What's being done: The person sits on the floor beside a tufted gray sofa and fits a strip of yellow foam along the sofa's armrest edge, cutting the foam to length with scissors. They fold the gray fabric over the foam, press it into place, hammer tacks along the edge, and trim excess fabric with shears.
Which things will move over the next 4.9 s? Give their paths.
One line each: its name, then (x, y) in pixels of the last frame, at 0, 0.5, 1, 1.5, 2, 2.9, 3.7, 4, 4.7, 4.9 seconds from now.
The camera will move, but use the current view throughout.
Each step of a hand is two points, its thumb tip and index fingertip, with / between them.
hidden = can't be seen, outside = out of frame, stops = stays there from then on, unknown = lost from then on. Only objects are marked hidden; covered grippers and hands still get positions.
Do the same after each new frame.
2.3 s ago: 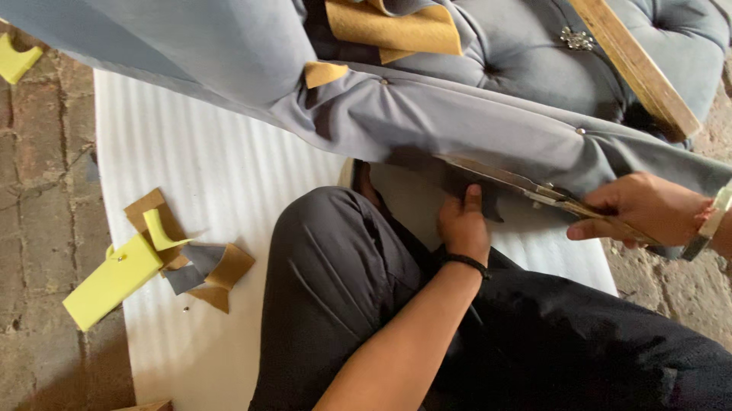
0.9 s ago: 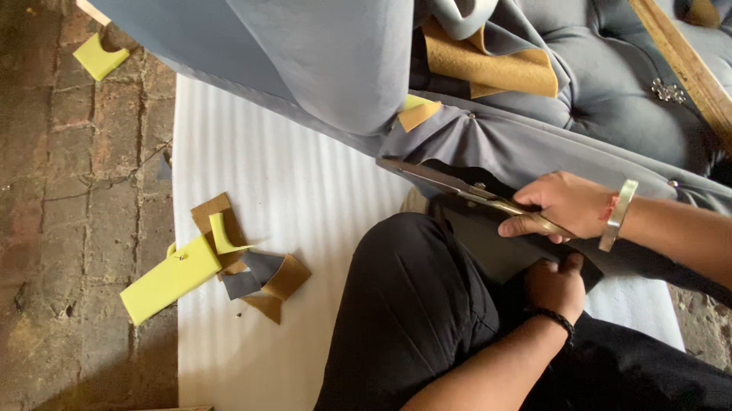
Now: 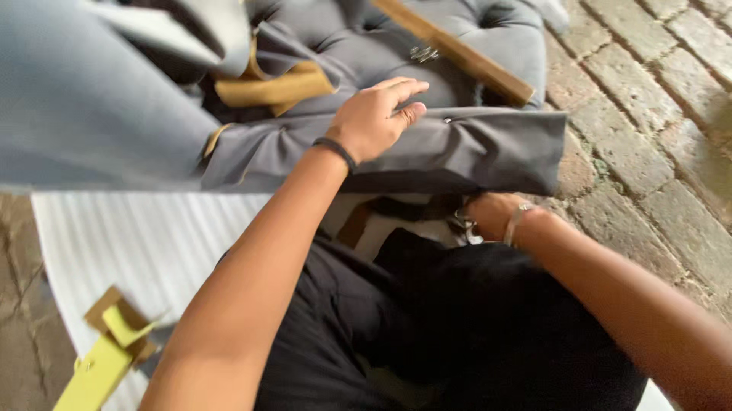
large metal shears: (457, 225) (434, 225) stops
gray upholstery fabric panel: (400, 154) (383, 153) (384, 159) (389, 158) (386, 154) (391, 157) (399, 154) (401, 154) (396, 155) (388, 155)
left hand: (426, 118)/(424, 92) (432, 167)/(443, 126) (433, 172)/(445, 131) (443, 157)/(448, 140) (436, 172)/(443, 139) (434, 158)/(441, 144) (433, 158)/(458, 139) (458, 161)/(471, 144) (467, 173)/(476, 151) (458, 185)/(482, 159)
right hand: (463, 233)/(462, 218) (447, 167)/(445, 140) (466, 195)/(460, 132) (491, 166)/(482, 169) (451, 174)/(447, 138) (475, 161)/(457, 147) (532, 131)/(557, 108) (532, 137)/(565, 105) (560, 132)/(567, 121) (560, 147)/(565, 134)

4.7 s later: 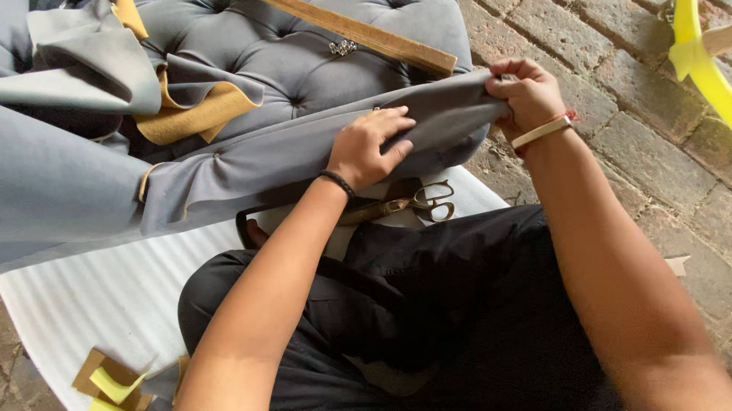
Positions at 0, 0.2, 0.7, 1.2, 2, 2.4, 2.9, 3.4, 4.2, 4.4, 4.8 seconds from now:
large metal shears: (395, 205) (395, 205) (403, 204) (458, 241) (424, 225) (425, 228) (422, 228) (420, 228) (545, 144) (501, 121) (501, 121)
left hand: (408, 147)/(411, 123) (405, 161)/(420, 130) (414, 147)/(427, 131) (420, 129)/(426, 114) (416, 151)/(427, 132) (413, 151)/(428, 132) (413, 152)/(426, 139) (414, 152)/(426, 139) (411, 140)/(412, 126) (412, 142)/(412, 129) (364, 142)/(370, 111)
right hand: (489, 86)/(493, 73) (496, 100)/(497, 87) (440, 205)/(424, 195) (468, 268)/(498, 274) (423, 256)/(429, 284) (419, 256)/(428, 283) (420, 253)/(431, 281) (423, 253)/(434, 281) (536, 180)/(554, 186) (517, 135)/(523, 130) (388, 134)/(388, 120)

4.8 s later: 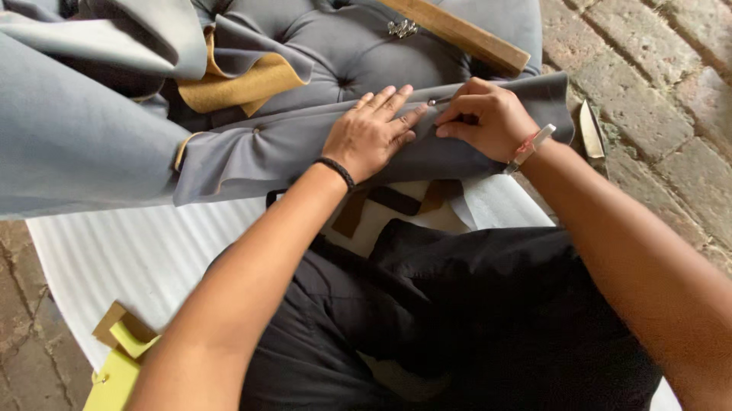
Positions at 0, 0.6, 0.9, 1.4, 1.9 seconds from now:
left hand: (411, 137)/(423, 105) (418, 142)/(423, 112) (418, 131)/(423, 114) (423, 143)/(424, 136) (423, 153)/(430, 143)
right hand: (440, 133)/(442, 117) (447, 141)/(442, 117) (453, 131)/(441, 116) (460, 144)/(438, 131) (458, 152)/(442, 144)

